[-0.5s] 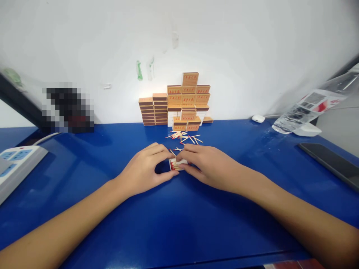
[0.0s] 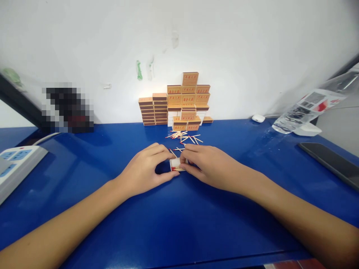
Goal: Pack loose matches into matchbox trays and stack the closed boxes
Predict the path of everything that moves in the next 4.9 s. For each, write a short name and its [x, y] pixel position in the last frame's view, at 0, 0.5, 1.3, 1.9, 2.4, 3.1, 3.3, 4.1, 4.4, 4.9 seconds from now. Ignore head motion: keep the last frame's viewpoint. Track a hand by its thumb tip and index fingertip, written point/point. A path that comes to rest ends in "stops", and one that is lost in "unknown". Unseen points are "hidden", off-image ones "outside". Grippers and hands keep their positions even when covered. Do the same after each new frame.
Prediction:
white matchbox tray with matches: [178, 164] [179, 166] [181, 171] stops
red-tipped match: hidden hidden hidden [196, 157] hidden hidden hidden [192, 158] [186, 160] [182, 168]
left hand: [178, 172]/[176, 161] [179, 173]/[177, 162] [182, 179]/[182, 170] [181, 176]/[181, 164] [179, 174]/[178, 166] [180, 176]/[180, 165] stops
right hand: [182, 164]/[185, 166] [184, 163]/[188, 166] [190, 168]/[190, 173] [189, 159]/[194, 160] [186, 172]/[189, 176] [183, 169]/[187, 172] [183, 171]/[185, 171] [195, 156]/[200, 162] [194, 159]/[196, 163] [185, 167]/[188, 170]

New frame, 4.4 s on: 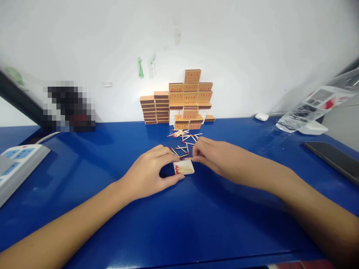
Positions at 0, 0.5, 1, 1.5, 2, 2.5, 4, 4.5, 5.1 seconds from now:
white matchbox tray with matches: [184, 167] [183, 168] [188, 180] [183, 168] stops
red-tipped match: [188, 158] [184, 167] hidden hidden hidden hidden hidden hidden hidden
left hand: [182, 175]/[181, 165] [183, 176]/[181, 166] [185, 189]/[185, 177] [181, 177]/[178, 167] [181, 176]/[179, 165] [182, 171]/[179, 162] [181, 175]/[179, 165] stops
right hand: [196, 158]/[198, 161] [187, 166]/[190, 168] [187, 155]/[187, 156] [190, 154]/[192, 159] [187, 153]/[184, 152] [183, 157]/[184, 158] [195, 153]/[199, 156] [196, 151]/[197, 156] [195, 149]/[198, 157]

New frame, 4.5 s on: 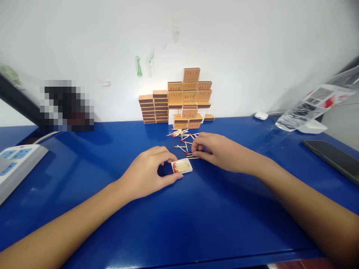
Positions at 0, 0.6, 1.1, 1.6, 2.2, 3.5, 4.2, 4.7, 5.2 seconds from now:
right hand: [195, 151]/[196, 155] [194, 149]/[197, 156] [194, 152]/[194, 155] [191, 151]/[193, 155] [192, 158]/[191, 163] [187, 146]/[192, 149] [186, 144]/[187, 148] [190, 141]/[190, 144] [190, 144]/[178, 144]

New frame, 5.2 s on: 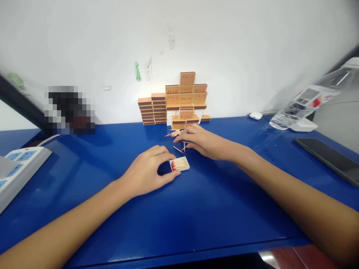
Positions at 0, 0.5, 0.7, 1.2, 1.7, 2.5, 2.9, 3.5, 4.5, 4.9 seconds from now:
small bunch of matches: hidden [183, 151] [182, 151] [178, 152] [184, 154] [190, 144] [183, 145] [185, 147] [176, 163] [179, 165]
left hand: [178, 171]/[178, 163] [177, 172]/[178, 163] [178, 171]/[178, 163] [178, 173]/[174, 156] [178, 173]/[176, 157] [178, 172]/[176, 153] [178, 172]/[176, 153] [178, 172]/[176, 152] stops
right hand: [188, 145]/[177, 144] [188, 148]/[182, 149] [185, 148]/[179, 146] [180, 153]/[175, 151] [185, 151]/[186, 156] [197, 143]/[198, 145] [186, 144]/[188, 146] [189, 144]/[191, 148] [177, 163]/[177, 167] [184, 164]/[184, 165]

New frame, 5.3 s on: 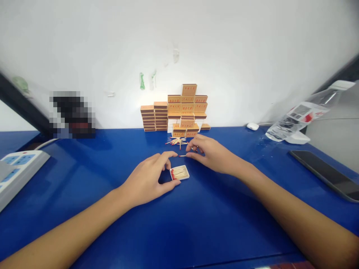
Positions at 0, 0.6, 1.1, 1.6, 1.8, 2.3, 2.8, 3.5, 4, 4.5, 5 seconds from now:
small bunch of matches: [183, 155] [190, 144] [190, 146] [192, 151] [185, 156] [181, 159] [177, 162] [179, 169] hidden hidden hidden
small bunch of matches: hidden hidden hidden hidden hidden hidden hidden hidden [181, 143] [181, 143] [187, 150]
left hand: [177, 181]/[179, 158] [176, 178]/[176, 156] [177, 180]/[178, 158] [180, 178]/[180, 156] [178, 178]/[178, 155] [177, 178]/[177, 157] [177, 178]/[176, 153] [177, 178]/[176, 153] [177, 179]/[178, 158] [179, 180]/[179, 169] [178, 179]/[179, 163]
right hand: [188, 153]/[188, 154] [192, 146]/[192, 150] [196, 147]/[199, 150] [193, 149]/[196, 152] [189, 154]/[192, 157] [182, 160]/[183, 161] [178, 161]/[181, 162] [183, 167]/[186, 169] [194, 146]/[193, 149] [182, 144]/[184, 146] [192, 149]/[194, 154]

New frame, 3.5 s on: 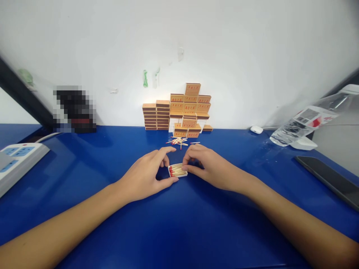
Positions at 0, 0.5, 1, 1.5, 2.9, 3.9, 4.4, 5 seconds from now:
small bunch of matches: hidden [182, 143] [183, 143] [188, 150] [177, 168] [176, 167] hidden hidden
small bunch of matches: hidden hidden hidden [178, 141] [178, 141] [178, 141] [176, 141] [183, 157]
left hand: [176, 178]/[177, 152] [177, 179]/[178, 157] [178, 180]/[179, 169] [177, 179]/[178, 163] [175, 178]/[177, 153] [176, 175]/[176, 152] [176, 177]/[177, 156] [176, 177]/[177, 156]
right hand: [183, 168]/[186, 169] [195, 147]/[194, 149] [184, 144]/[185, 147] [193, 150]/[195, 154] [185, 166]/[184, 168] [179, 167]/[181, 171] [183, 146]/[175, 141] [187, 157]/[190, 159]

